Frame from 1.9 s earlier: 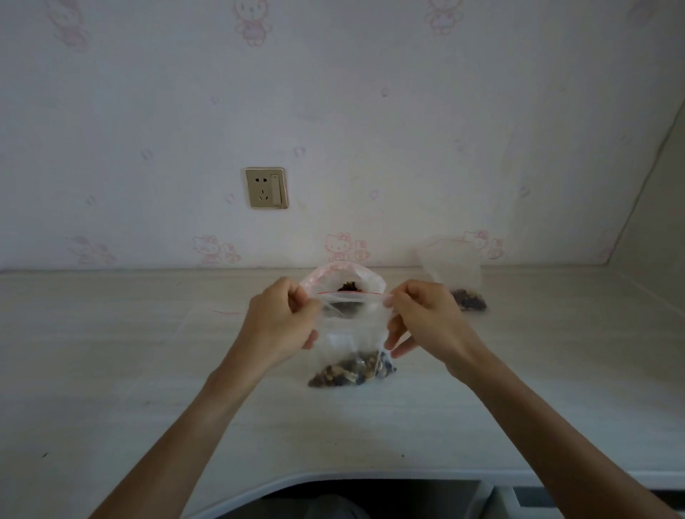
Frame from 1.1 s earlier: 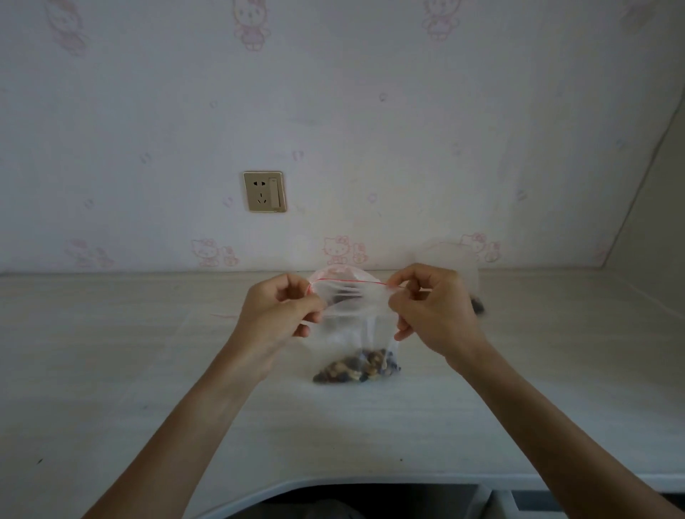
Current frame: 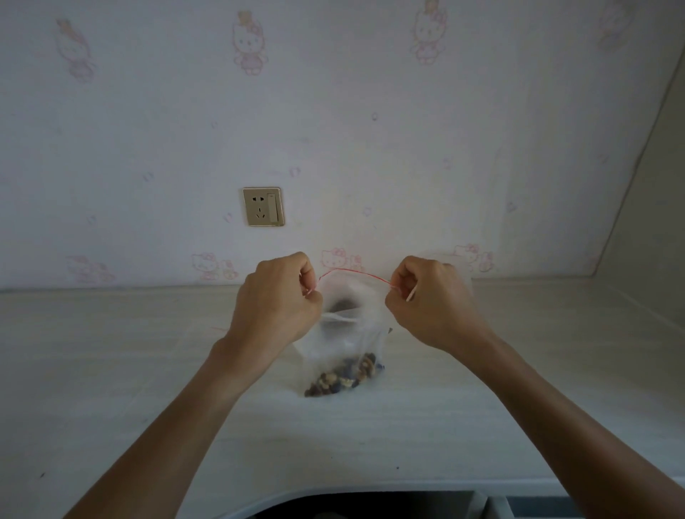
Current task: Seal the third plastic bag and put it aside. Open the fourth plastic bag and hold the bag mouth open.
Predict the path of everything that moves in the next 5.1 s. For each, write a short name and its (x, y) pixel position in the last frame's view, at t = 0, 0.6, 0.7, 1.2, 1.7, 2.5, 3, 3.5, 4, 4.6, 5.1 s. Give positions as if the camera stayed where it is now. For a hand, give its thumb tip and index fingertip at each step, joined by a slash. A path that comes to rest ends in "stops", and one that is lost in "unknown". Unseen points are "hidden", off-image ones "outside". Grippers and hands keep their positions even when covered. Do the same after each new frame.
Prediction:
clear zip bag filled with nuts: (346, 334) (347, 330) (344, 329) (343, 330) (347, 334) (339, 338) (383, 335) (468, 317) (443, 304) (448, 299) (448, 299)
left hand: (311, 294)/(309, 293) (296, 284)/(312, 275) (289, 285)/(311, 277) (302, 299)/(302, 306) (306, 292)/(289, 282) (326, 338)/(322, 344) (352, 304)/(368, 332) (409, 384)/(416, 373) (410, 380)/(415, 372) (338, 377)/(340, 361) (211, 346)/(194, 342)
right hand: (398, 295)/(396, 296) (409, 274)/(390, 272) (406, 279)/(381, 271) (381, 287)/(379, 284) (388, 282)/(405, 279) (374, 326)/(361, 344) (407, 345)/(395, 352) (484, 316)/(476, 326) (458, 294)/(455, 293) (359, 388)/(353, 385) (319, 404)/(312, 393)

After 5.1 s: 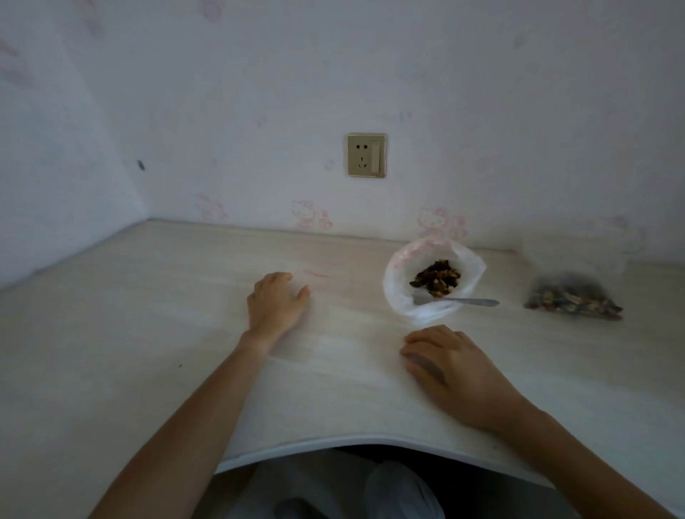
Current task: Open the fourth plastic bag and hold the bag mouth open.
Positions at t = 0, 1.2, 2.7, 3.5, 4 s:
clear zip bag with red seal line: (300, 296) (456, 275) (472, 284) (473, 293) (465, 280)
left hand: (307, 288)/(293, 282) (477, 287)/(427, 253) (436, 269)/(449, 272) (465, 297)/(458, 292) (423, 265)/(408, 278)
right hand: (411, 363)/(403, 351) (501, 267)/(492, 270) (523, 268)/(510, 265) (495, 296)/(490, 284) (517, 272)/(527, 282)

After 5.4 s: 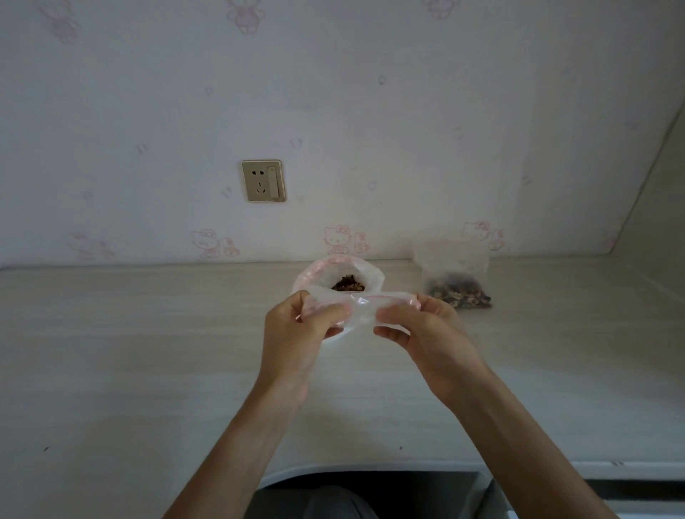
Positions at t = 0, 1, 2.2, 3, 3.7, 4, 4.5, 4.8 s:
clear zip bag with red seal line: (361, 311) (358, 308) (361, 316) (366, 362) (359, 374) (358, 380) (360, 374) (364, 368)
left hand: (348, 308)/(329, 317) (320, 302)/(325, 297) (321, 312)/(310, 314) (329, 353)/(361, 335) (359, 396)/(350, 343) (365, 410)/(352, 373) (366, 392)/(352, 365) (354, 357)/(344, 341)
right hand: (375, 314)/(380, 309) (390, 299)/(382, 302) (395, 315)/(407, 317) (386, 347)/(365, 356) (361, 388)/(377, 359) (360, 400)/(378, 381) (368, 389)/(375, 369) (371, 349)/(379, 349)

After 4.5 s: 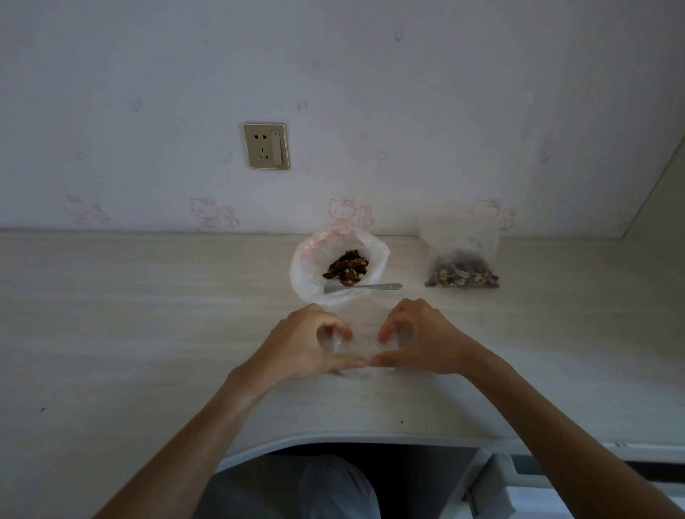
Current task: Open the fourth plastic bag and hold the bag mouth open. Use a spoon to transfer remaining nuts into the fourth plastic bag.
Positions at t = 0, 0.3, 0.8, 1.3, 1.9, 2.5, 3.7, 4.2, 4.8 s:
clear zip bag with red seal line: (362, 348) (367, 342) (368, 328) (368, 328) (368, 328) (368, 328) (368, 328) (375, 341) (384, 348)
small metal spoon: (362, 287) (362, 287) (362, 287) (364, 266) (379, 248) (375, 251) (382, 248) (386, 255) (418, 311)
left hand: (370, 366)/(355, 339) (357, 330)/(348, 315) (327, 264)/(326, 263) (347, 230)/(333, 219) (331, 223)/(315, 249) (342, 238)/(328, 265) (351, 276)/(345, 286) (353, 313)/(350, 305) (356, 317)/(355, 307)
right hand: (370, 363)/(378, 343) (375, 323)/(383, 324) (377, 276)/(392, 273) (376, 264)/(375, 260) (392, 236)/(389, 257) (395, 247)/(383, 261) (409, 245)/(392, 256) (419, 249)/(402, 260) (448, 298)/(433, 315)

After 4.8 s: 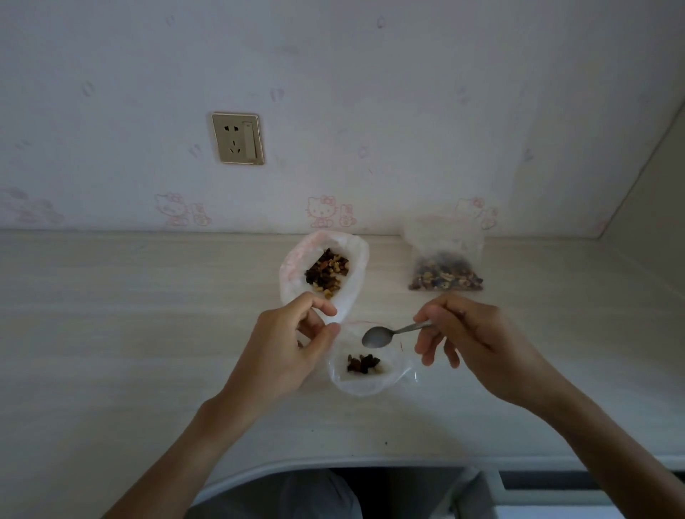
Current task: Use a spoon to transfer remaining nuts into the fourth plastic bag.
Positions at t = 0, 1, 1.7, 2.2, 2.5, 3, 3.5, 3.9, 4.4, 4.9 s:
small metal spoon: (405, 330) (368, 265) (359, 272) (358, 267) (358, 255) (394, 279) (404, 336) (397, 327) (382, 273) (350, 289)
left hand: (336, 328)/(335, 318) (312, 261)/(297, 275) (316, 249)/(317, 266) (306, 243)/(313, 256) (297, 238)/(305, 251) (307, 267)/(303, 267) (347, 312)/(348, 322) (334, 313)/(343, 319) (303, 267)/(293, 279) (306, 288)/(292, 274)
right hand: (435, 308)/(419, 326) (381, 245)/(368, 263) (381, 260)/(365, 270) (384, 258)/(368, 267) (388, 245)/(370, 254) (433, 262)/(413, 275) (431, 313)/(413, 331) (432, 309)/(409, 323) (416, 254)/(395, 269) (375, 262)/(361, 281)

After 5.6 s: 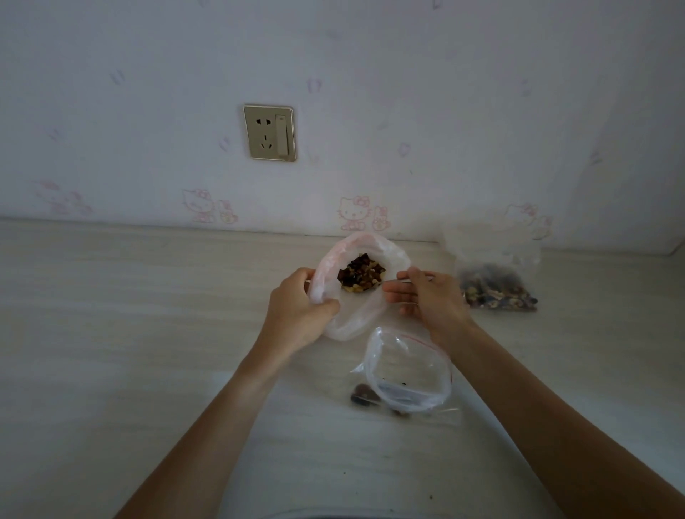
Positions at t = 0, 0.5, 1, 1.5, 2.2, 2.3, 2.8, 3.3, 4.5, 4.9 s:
small metal spoon: (390, 281) (389, 279) (426, 269) (464, 360) (464, 336) (452, 325) (394, 287) (381, 285) (385, 278) (404, 268)
left hand: (334, 301)/(327, 280) (321, 264)/(315, 275) (333, 275)/(325, 261) (380, 334)/(377, 341) (379, 329)/(376, 336) (372, 315)/(369, 325) (339, 260)/(307, 235) (331, 311)/(317, 280) (327, 254)/(328, 264) (330, 258)/(316, 238)
right hand: (413, 270)/(398, 281) (419, 268)/(399, 278) (468, 255)/(443, 266) (507, 334)/(480, 354) (517, 311)/(485, 332) (502, 302)/(471, 323) (422, 257)/(398, 283) (410, 269)/(389, 283) (413, 263)/(392, 277) (446, 252)/(423, 267)

